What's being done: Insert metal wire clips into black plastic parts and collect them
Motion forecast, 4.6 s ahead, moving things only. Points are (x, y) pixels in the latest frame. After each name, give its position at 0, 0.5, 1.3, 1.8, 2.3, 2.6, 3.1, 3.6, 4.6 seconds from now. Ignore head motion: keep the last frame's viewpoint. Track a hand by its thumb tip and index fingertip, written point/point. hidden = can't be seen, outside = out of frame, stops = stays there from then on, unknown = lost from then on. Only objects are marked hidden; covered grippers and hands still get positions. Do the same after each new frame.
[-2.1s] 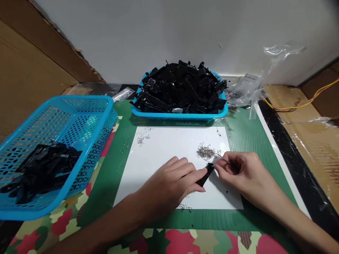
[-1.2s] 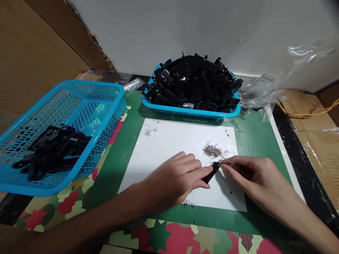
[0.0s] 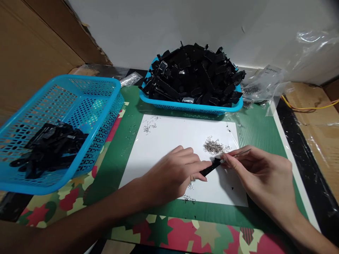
black plastic part: (210, 167) (195, 134) (191, 141) stops
thin metal pin tool: (236, 155) hidden hidden (204, 182) (197, 205) (203, 188) (206, 187) (208, 183) (212, 177)
left hand: (202, 170)/(209, 169) (193, 143)/(199, 132) (196, 144)/(201, 137) (197, 144)/(201, 139) (197, 145)/(202, 140) stops
right hand: (225, 156)/(227, 161) (220, 175)/(208, 174) (196, 210)/(193, 206) (205, 187)/(201, 188) (195, 201)/(186, 204) (207, 186)/(196, 186) (208, 187)/(200, 187) (192, 205)/(184, 206) (210, 176)/(206, 176)

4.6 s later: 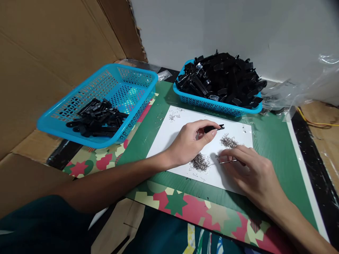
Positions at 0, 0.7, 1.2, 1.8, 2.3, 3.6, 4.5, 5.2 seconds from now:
black plastic part: (212, 128) (213, 128) (234, 132) (237, 148) (236, 146) (232, 144) (235, 147) (235, 148)
thin metal pin tool: (227, 162) (215, 194) (246, 164) (244, 162) (243, 159) (245, 173) (250, 168) (249, 168)
left hand: (219, 132)/(222, 129) (219, 133)/(222, 130) (230, 150)/(230, 150) (235, 160)/(232, 165) (232, 158)/(230, 160) (225, 154)/(225, 142) (222, 156)/(230, 143) (229, 149)/(235, 146)
right hand: (225, 161)/(221, 161) (206, 180)/(199, 184) (238, 163)/(237, 166) (240, 164)/(236, 163) (239, 160)/(236, 159) (238, 159)/(233, 159) (240, 158)/(233, 157) (243, 154)/(234, 155)

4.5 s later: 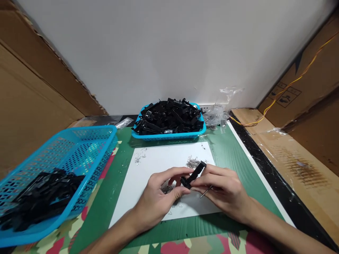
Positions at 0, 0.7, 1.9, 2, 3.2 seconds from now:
black plastic part: (194, 175) (194, 176) (203, 189) (202, 190) (201, 182)
thin metal pin tool: (206, 192) (208, 191) (210, 178) (210, 179) (225, 157)
left hand: (188, 187)/(191, 171) (188, 180)/(196, 173) (196, 195)/(198, 189) (196, 194)/(198, 189) (193, 191)/(196, 183)
right hand: (197, 185)/(191, 187) (201, 179)/(195, 183) (201, 175)/(202, 177) (198, 178)/(202, 181) (225, 148)/(225, 152)

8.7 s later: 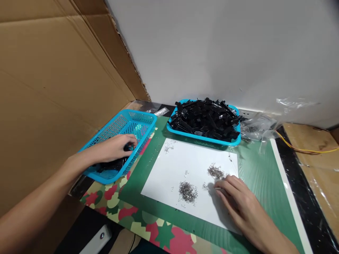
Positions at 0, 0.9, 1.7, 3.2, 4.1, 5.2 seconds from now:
black plastic part: hidden (126, 140) (217, 174) (215, 173) (221, 185) (222, 191)
thin metal pin tool: hidden (214, 193) (234, 194) (233, 203) (225, 216) (228, 213)
right hand: (222, 192)/(213, 191) (216, 194)/(214, 201) (227, 191)/(228, 186) (230, 198)/(224, 195) (221, 205)/(219, 203) (232, 200)/(221, 196)

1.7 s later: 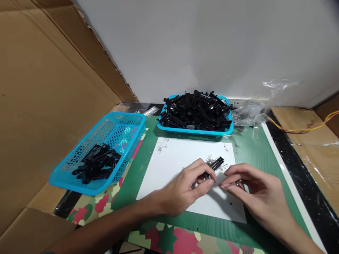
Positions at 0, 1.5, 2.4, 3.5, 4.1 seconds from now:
black plastic part: (213, 167) (211, 165) (219, 177) (221, 183) (222, 191)
thin metal pin tool: (233, 184) (232, 193) (226, 209) (229, 205) hidden
left hand: (214, 183)/(216, 185) (209, 180)/(208, 168) (213, 193)/(217, 167) (212, 188)/(212, 183) (214, 195)/(214, 188)
right hand: (225, 182)/(226, 176) (229, 189)/(222, 186) (221, 198)/(218, 196) (231, 191)/(219, 188) (237, 184)/(223, 178)

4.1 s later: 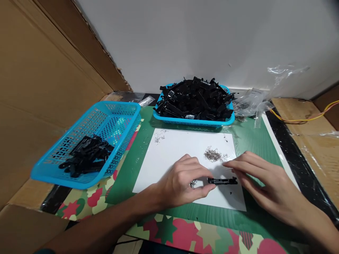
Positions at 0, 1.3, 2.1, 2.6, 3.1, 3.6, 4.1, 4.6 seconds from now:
black plastic part: (222, 181) (212, 183) (207, 154) (208, 162) (212, 174) (214, 176) (218, 179) (217, 175)
thin metal pin tool: hidden (224, 169) (229, 152) (228, 162) (227, 168) (228, 169) (230, 177) (230, 174)
left hand: (214, 186)/(214, 179) (212, 186)/(209, 187) (197, 160)/(195, 157) (203, 171)/(205, 166) (214, 185)/(211, 179) (216, 190)/(213, 183) (216, 197)/(219, 192) (213, 193)/(217, 186)
right hand: (238, 174)/(224, 168) (214, 174)/(219, 178) (235, 154)/(231, 159) (229, 164)/(228, 166) (225, 169)/(221, 172) (226, 170)/(222, 157) (232, 177)/(226, 166) (234, 173)/(228, 159)

